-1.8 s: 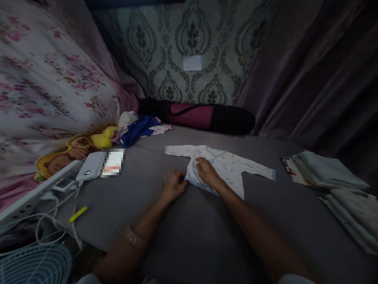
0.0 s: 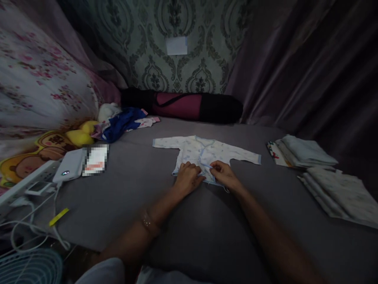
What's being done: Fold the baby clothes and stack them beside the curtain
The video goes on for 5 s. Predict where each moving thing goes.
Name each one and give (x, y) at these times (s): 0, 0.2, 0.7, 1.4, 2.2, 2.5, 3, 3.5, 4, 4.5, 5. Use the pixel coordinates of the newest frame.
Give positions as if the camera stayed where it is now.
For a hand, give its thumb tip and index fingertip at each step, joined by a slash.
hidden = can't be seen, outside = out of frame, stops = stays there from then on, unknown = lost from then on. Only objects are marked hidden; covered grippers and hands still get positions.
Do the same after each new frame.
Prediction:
left hand: (204, 178)/(200, 174) (202, 175)/(200, 176) (205, 173)/(206, 175) (178, 171)/(183, 167) (173, 170)/(177, 171) (176, 171)/(179, 170) (170, 175)/(175, 175) (168, 173)/(175, 174) (179, 172)/(182, 173) (154, 176)/(160, 173) (97, 167)/(100, 161)
right hand: (211, 170)/(208, 168) (211, 170)/(207, 167) (210, 168)/(204, 164) (203, 169)/(200, 173) (183, 151)/(179, 152) (182, 150)/(179, 152) (182, 151)/(178, 151) (188, 152)/(182, 147) (191, 170)/(194, 160) (197, 186)/(199, 172) (197, 185)/(199, 171)

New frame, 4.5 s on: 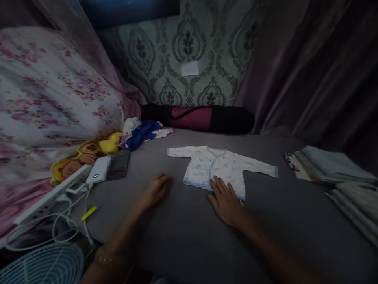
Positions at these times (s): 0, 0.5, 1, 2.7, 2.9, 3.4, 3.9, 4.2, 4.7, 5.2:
left hand: (168, 183)/(174, 181) (121, 172)/(123, 167) (128, 167)/(130, 160) unknown
right hand: (209, 196)/(211, 182) (209, 195)/(211, 181) (210, 196)/(210, 182) (214, 149)/(212, 153) (208, 147)/(209, 150) (209, 147)/(210, 148) (232, 150)/(232, 147) (229, 160)/(232, 155) (246, 165)/(249, 160) (264, 169)/(269, 165)

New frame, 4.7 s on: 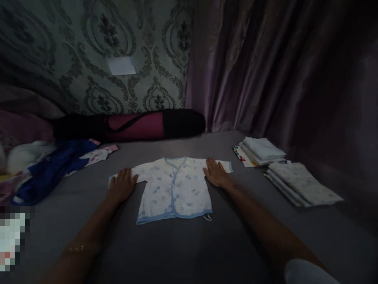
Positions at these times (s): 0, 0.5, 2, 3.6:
left hand: (134, 177)/(130, 172) (120, 180)/(114, 175) (168, 194)/(167, 185) (202, 170)/(198, 160)
right hand: (205, 169)/(208, 161) (221, 168)/(223, 161) (206, 177)/(201, 168) unknown

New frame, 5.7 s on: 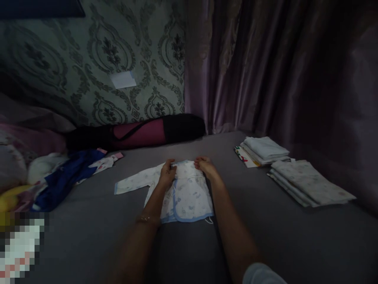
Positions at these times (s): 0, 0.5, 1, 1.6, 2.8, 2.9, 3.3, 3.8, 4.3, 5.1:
left hand: (176, 167)/(175, 161) (173, 167)/(171, 161) (173, 167)/(170, 162) (114, 185)/(113, 189) unknown
right hand: (197, 161)/(196, 159) (195, 165)/(193, 162) (188, 173)/(186, 168) (176, 171)/(174, 166) (174, 169)/(172, 165) (175, 168)/(172, 164) (182, 160)/(178, 167) (184, 169)/(181, 159) (183, 169)/(181, 168) (187, 170)/(185, 166)

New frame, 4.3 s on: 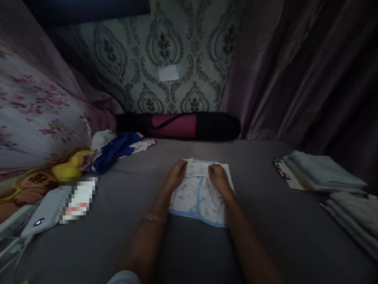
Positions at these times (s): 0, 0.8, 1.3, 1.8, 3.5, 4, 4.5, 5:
left hand: (186, 167)/(188, 162) (185, 168)/(189, 164) (190, 172)/(193, 163) (195, 174)/(192, 165) unknown
right hand: (211, 169)/(208, 168) (215, 172)/(212, 167) (191, 173)/(191, 164) (207, 176)/(209, 166) (185, 171)/(188, 163) (180, 168)/(183, 160) (221, 195)/(222, 181) (238, 238)/(229, 234)

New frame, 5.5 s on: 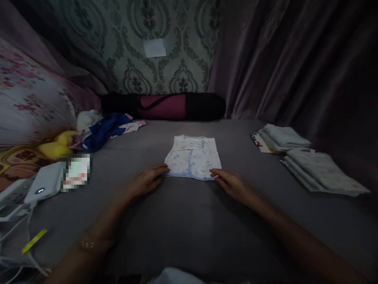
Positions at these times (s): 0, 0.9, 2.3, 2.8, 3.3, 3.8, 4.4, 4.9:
white baby shirt with blue trim: (193, 158) (194, 157) (196, 151) stops
left hand: (162, 178)/(170, 171) (164, 171)/(172, 166) (179, 140)/(182, 142) (173, 143)/(171, 145) (172, 142)/(173, 144) (173, 144)/(171, 147) (192, 150)/(190, 145) (191, 150)/(189, 145)
right hand: (219, 178)/(209, 172) (223, 174)/(214, 167) (218, 145)/(212, 143) (221, 144)/(220, 151) (218, 144)/(219, 144) (221, 148)/(220, 150) (194, 151)/(193, 146) (194, 153)/(192, 147)

